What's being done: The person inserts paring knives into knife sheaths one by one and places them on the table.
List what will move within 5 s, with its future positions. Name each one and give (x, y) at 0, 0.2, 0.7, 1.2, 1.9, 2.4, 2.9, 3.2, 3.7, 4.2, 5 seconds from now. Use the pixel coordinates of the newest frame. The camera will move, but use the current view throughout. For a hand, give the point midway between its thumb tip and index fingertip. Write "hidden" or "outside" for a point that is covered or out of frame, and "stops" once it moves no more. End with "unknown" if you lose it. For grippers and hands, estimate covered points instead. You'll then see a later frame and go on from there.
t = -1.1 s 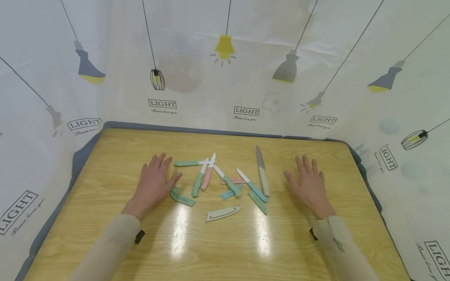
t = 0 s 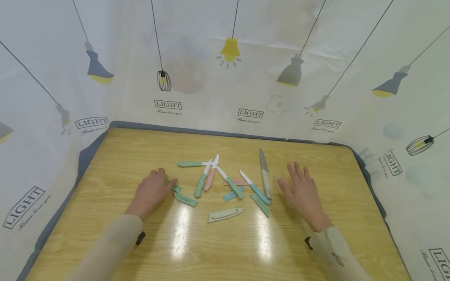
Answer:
green knife sheath: (172, 187) (177, 187) (176, 182) (175, 176) (181, 173) (184, 176) (189, 181) (190, 181) (189, 182) (194, 182) (203, 178)
green-handled paring knife: (229, 180) (229, 180) (229, 180) (229, 180) (229, 180) (229, 180) (229, 180) (228, 180) (228, 179) (235, 179) (244, 188)
left hand: (173, 176) (178, 174) (178, 173) (175, 171) (186, 165) (190, 168) (194, 172) (194, 172) (193, 172) (197, 171) (207, 169)
right hand: (282, 171) (281, 171) (280, 172) (277, 173) (272, 173) (257, 173) (233, 175) (230, 178) (230, 181) (238, 182) (247, 190)

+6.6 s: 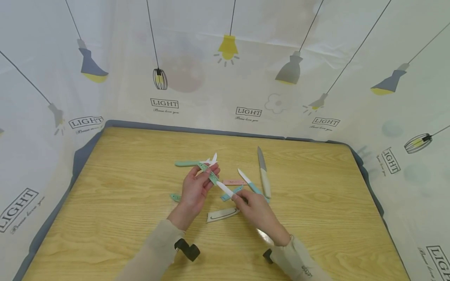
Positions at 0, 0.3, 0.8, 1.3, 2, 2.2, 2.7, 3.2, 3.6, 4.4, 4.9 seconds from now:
green knife sheath: (209, 174) (209, 173) (211, 174) (213, 175) (213, 174) (213, 174) (215, 176) (216, 177) (217, 177) (249, 173) (281, 172)
green-handled paring knife: (233, 195) (233, 195) (231, 193) (229, 192) (229, 192) (228, 191) (228, 190) (227, 188) (227, 188) (256, 186) (287, 185)
left hand: (211, 165) (212, 166) (214, 167) (216, 168) (215, 167) (216, 168) (218, 169) (220, 169) (221, 172) (211, 169) (198, 168)
right hand: (233, 196) (233, 196) (230, 194) (229, 194) (231, 195) (230, 194) (229, 192) (229, 191) (229, 193) (257, 187) (283, 183)

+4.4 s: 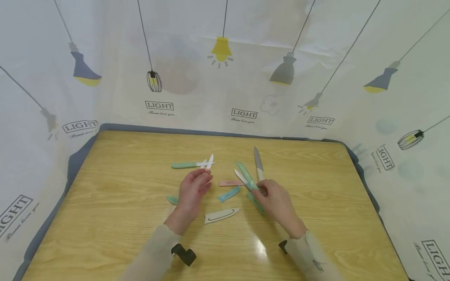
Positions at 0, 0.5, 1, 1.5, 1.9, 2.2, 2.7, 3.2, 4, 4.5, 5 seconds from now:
green knife sheath: (245, 173) (278, 171) (285, 169) stops
green-handled paring knife: (253, 187) (284, 184) (290, 181) stops
green knife sheath: (174, 201) (174, 201) (174, 201) (174, 201) (174, 201) (174, 201) (179, 203) (179, 200) (182, 189) (185, 189) (194, 188)
left hand: (208, 170) (194, 170) (183, 169) (175, 167) (185, 175) (190, 187) (187, 200) (185, 198) (192, 185) (193, 178) (199, 183)
right hand: (254, 187) (280, 182) (287, 183) (288, 182) (289, 177) (287, 178) (284, 180) (285, 179) (277, 178) (271, 179) (263, 179)

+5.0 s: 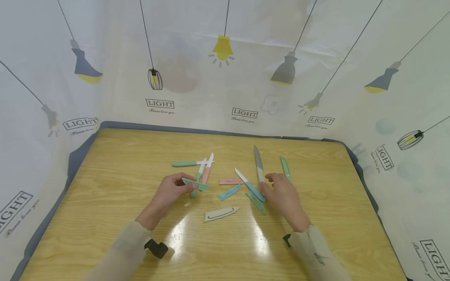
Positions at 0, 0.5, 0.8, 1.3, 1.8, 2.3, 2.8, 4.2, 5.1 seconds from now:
green knife sheath: (195, 184) (197, 183) (185, 181) (174, 182) (166, 181) (162, 185) (164, 184) (192, 176) (205, 176)
green-handled paring knife: (199, 176) (199, 176) (199, 176) (199, 176) (199, 176) (197, 177) (197, 171) (234, 189) (232, 200)
left hand: (199, 182) (199, 176) (188, 171) (173, 167) (165, 167) (162, 170) (165, 170) (195, 166) (207, 165)
right hand: (263, 178) (256, 178) (244, 177) (218, 175) (198, 175) (196, 179) (201, 176) (238, 192) (233, 202)

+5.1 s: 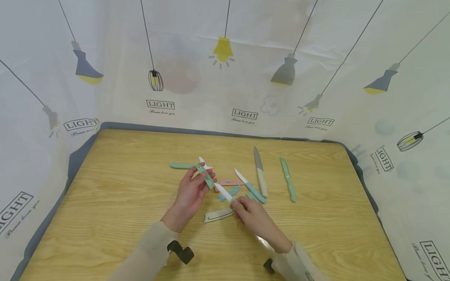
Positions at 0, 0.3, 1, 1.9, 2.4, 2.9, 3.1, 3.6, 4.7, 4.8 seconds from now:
green knife sheath: (205, 176) (207, 176) (207, 176) (207, 177) (209, 178) (210, 178) (212, 179) (214, 179) (220, 180) (222, 178)
green-handled paring knife: (232, 201) (232, 202) (231, 202) (227, 199) (225, 196) (224, 194) (224, 193) (223, 192) (229, 193) (232, 191)
left hand: (207, 166) (208, 166) (208, 166) (210, 169) (211, 169) (213, 170) (214, 171) (215, 172) stops
right hand: (233, 203) (232, 205) (230, 204) (227, 201) (225, 198) (223, 196) (223, 195) (223, 195) (230, 192) (233, 191)

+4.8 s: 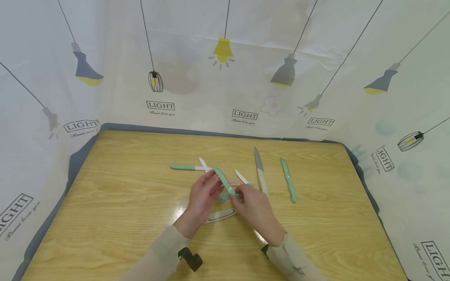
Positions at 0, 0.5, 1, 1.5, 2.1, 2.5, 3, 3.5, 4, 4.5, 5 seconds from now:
green knife sheath: (223, 179) (253, 173) (279, 167) (294, 166) stops
green-handled paring knife: (232, 192) (260, 187) (285, 181) (298, 180) (300, 182) (300, 183) (300, 182) hidden hidden hidden hidden
left hand: (219, 173) (207, 172) (194, 170) (185, 171) (179, 170) (180, 169) (206, 170) (230, 176) (236, 179) stops
right hand: (233, 192) (259, 187) (284, 180) (295, 179) (297, 182) (298, 181) (298, 178) (292, 180) stops

